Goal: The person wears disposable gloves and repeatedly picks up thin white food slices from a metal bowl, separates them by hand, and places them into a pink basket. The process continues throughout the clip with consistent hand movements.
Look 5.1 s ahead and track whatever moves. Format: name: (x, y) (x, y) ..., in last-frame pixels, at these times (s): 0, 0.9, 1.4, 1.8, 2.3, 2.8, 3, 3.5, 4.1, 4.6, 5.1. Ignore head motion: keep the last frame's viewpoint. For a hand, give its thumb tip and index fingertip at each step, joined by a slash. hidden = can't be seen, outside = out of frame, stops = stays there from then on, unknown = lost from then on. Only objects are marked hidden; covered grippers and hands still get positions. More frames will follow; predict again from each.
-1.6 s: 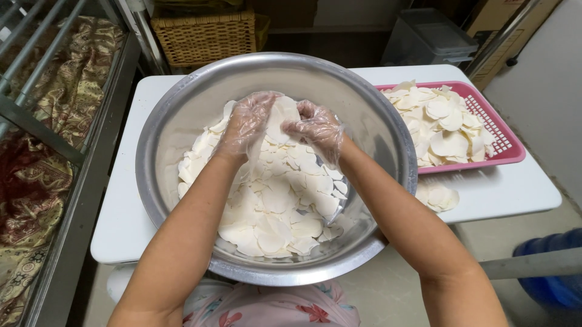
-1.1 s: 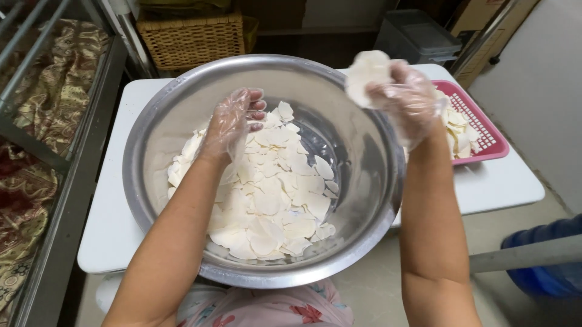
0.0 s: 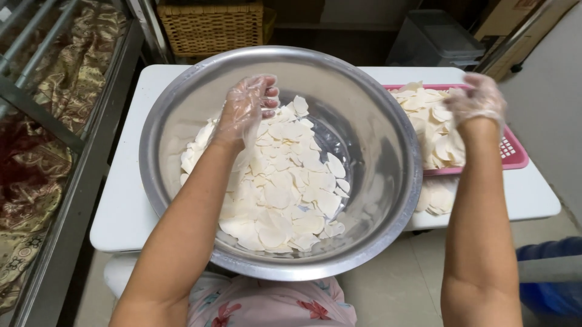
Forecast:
stack of thin white slices: hidden hidden hidden hidden hidden hidden hidden (284, 128) (273, 107) (299, 109) (288, 97)
left hand: (267, 82)/(273, 80) (270, 162)/(267, 158) (258, 188)/(258, 187) (251, 190)/(250, 191) (169, 128)/(171, 117) (146, 171)/(149, 171) (135, 139)/(140, 130) (289, 136)/(281, 114) (266, 112)/(269, 107) (295, 124)/(295, 113) (262, 91)/(265, 82)
right hand: (459, 80)/(459, 81) (286, 182)/(276, 164) (284, 214)/(274, 191) (282, 207)/(273, 180) (280, 200)/(278, 168) (280, 198)/(275, 172) (281, 199)/(270, 177) (296, 143)/(289, 115) (293, 123)/(299, 99) (306, 94)/(285, 101) (304, 101)/(298, 100)

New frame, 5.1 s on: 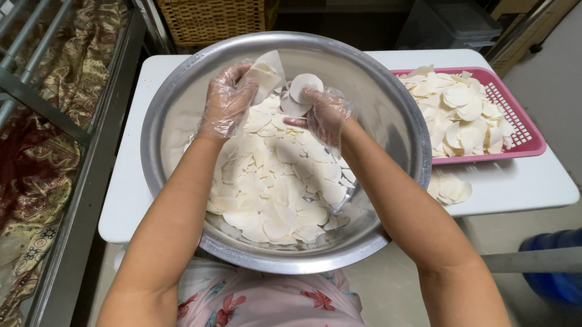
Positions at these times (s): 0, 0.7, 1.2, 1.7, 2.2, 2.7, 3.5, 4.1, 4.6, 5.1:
stack of thin white slices: (286, 84) (293, 93) (291, 86) (289, 92) (289, 94) (288, 93) (287, 94) (291, 92) (298, 84) (291, 89)
left hand: (257, 77)/(261, 68) (279, 100)/(269, 85) (248, 70)/(246, 69) (256, 76)/(256, 73) (226, 72)/(238, 60) (217, 60)/(236, 62) (261, 93)/(260, 72) (284, 102)/(282, 91) (238, 88)/(245, 63) (275, 91)/(277, 94)
right hand: (302, 87)/(297, 87) (297, 86)/(306, 89) (305, 80)/(315, 87) (298, 86)/(308, 92) (299, 87)/(317, 93) (298, 88)/(311, 93) (275, 111)/(287, 97) (274, 106)/(284, 93) (303, 95)/(316, 86) (281, 96)/(287, 87)

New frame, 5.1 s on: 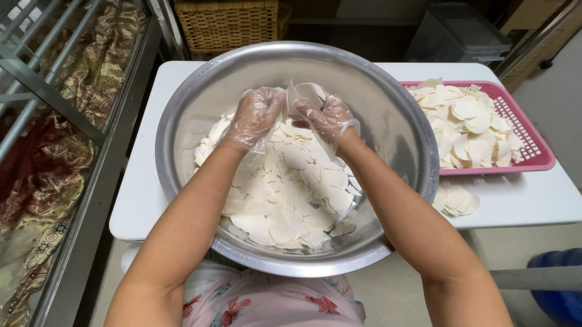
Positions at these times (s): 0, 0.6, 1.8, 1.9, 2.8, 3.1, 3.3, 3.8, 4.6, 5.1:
stack of thin white slices: (302, 97) (304, 87) (296, 94) (295, 95) (287, 103) (285, 102) (288, 105) (299, 99) (488, 129) hidden
left hand: (287, 98)/(288, 101) (262, 96)/(270, 89) (265, 96)/(266, 88) (267, 97)/(268, 90) (293, 109)/(280, 84) (286, 102)/(275, 77) (284, 95)/(283, 81) (284, 82)/(291, 78) (263, 77)/(282, 79) (265, 75)/(273, 77)
right hand: (292, 104)/(298, 95) (315, 91)/(319, 81) (304, 102)/(305, 90) (304, 100)/(309, 87) (291, 105)/(298, 90) (288, 103)/(303, 84) (284, 112)/(290, 96) (297, 100)/(300, 89) (484, 125)/(497, 121) (470, 121)/(485, 116)

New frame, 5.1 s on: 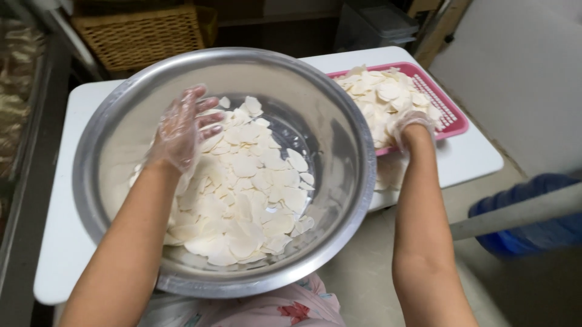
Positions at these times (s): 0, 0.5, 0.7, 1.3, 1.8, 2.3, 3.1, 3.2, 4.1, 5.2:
small bunch of thin white slices: hidden hidden hidden hidden hidden (232, 119) (235, 113) (236, 112) (229, 105) (193, 110)
left hand: (189, 91)/(201, 90) (196, 95)/(193, 92) (206, 121)/(198, 111) (213, 168)/(208, 165) (219, 169)/(215, 167) (219, 119)/(212, 109) (228, 119)/(223, 101) (229, 117)/(223, 102) (204, 100)/(205, 98) (189, 117)/(188, 107)
right hand: (401, 103)/(412, 96) (262, 134)/(264, 124) (243, 177)/(245, 167) (250, 185)/(245, 169) (251, 178)/(249, 166) (244, 110)/(247, 111) (238, 100)/(241, 103) (228, 111)/(234, 106) (237, 109)/(236, 94) (244, 169)/(236, 156)

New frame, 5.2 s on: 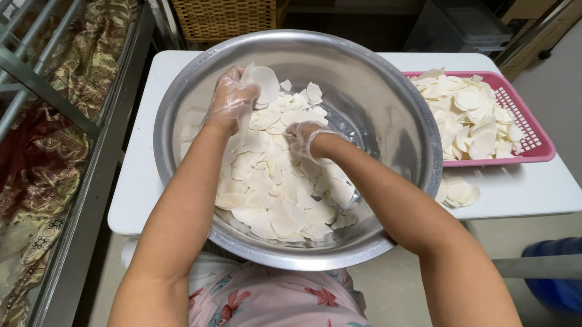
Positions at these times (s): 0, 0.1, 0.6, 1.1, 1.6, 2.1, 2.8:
small bunch of thin white slices: (262, 85) (262, 86) (265, 88) (267, 91) (269, 95) (271, 104) (279, 100)
thin white slice: hidden hidden hidden hidden hidden (283, 133) (287, 107)
left hand: (257, 91)/(257, 81) (258, 92)/(259, 81) (264, 94)/(265, 81) (264, 96)/(267, 83) (265, 100)/(269, 86) (264, 110)/(274, 95) (282, 110)/(283, 96)
right hand: (293, 152)/(288, 138) (292, 154)/(286, 141) (300, 139)/(295, 136) (298, 155)/(297, 152) (281, 170)/(278, 163) (288, 137)/(286, 131) (281, 103)/(288, 104)

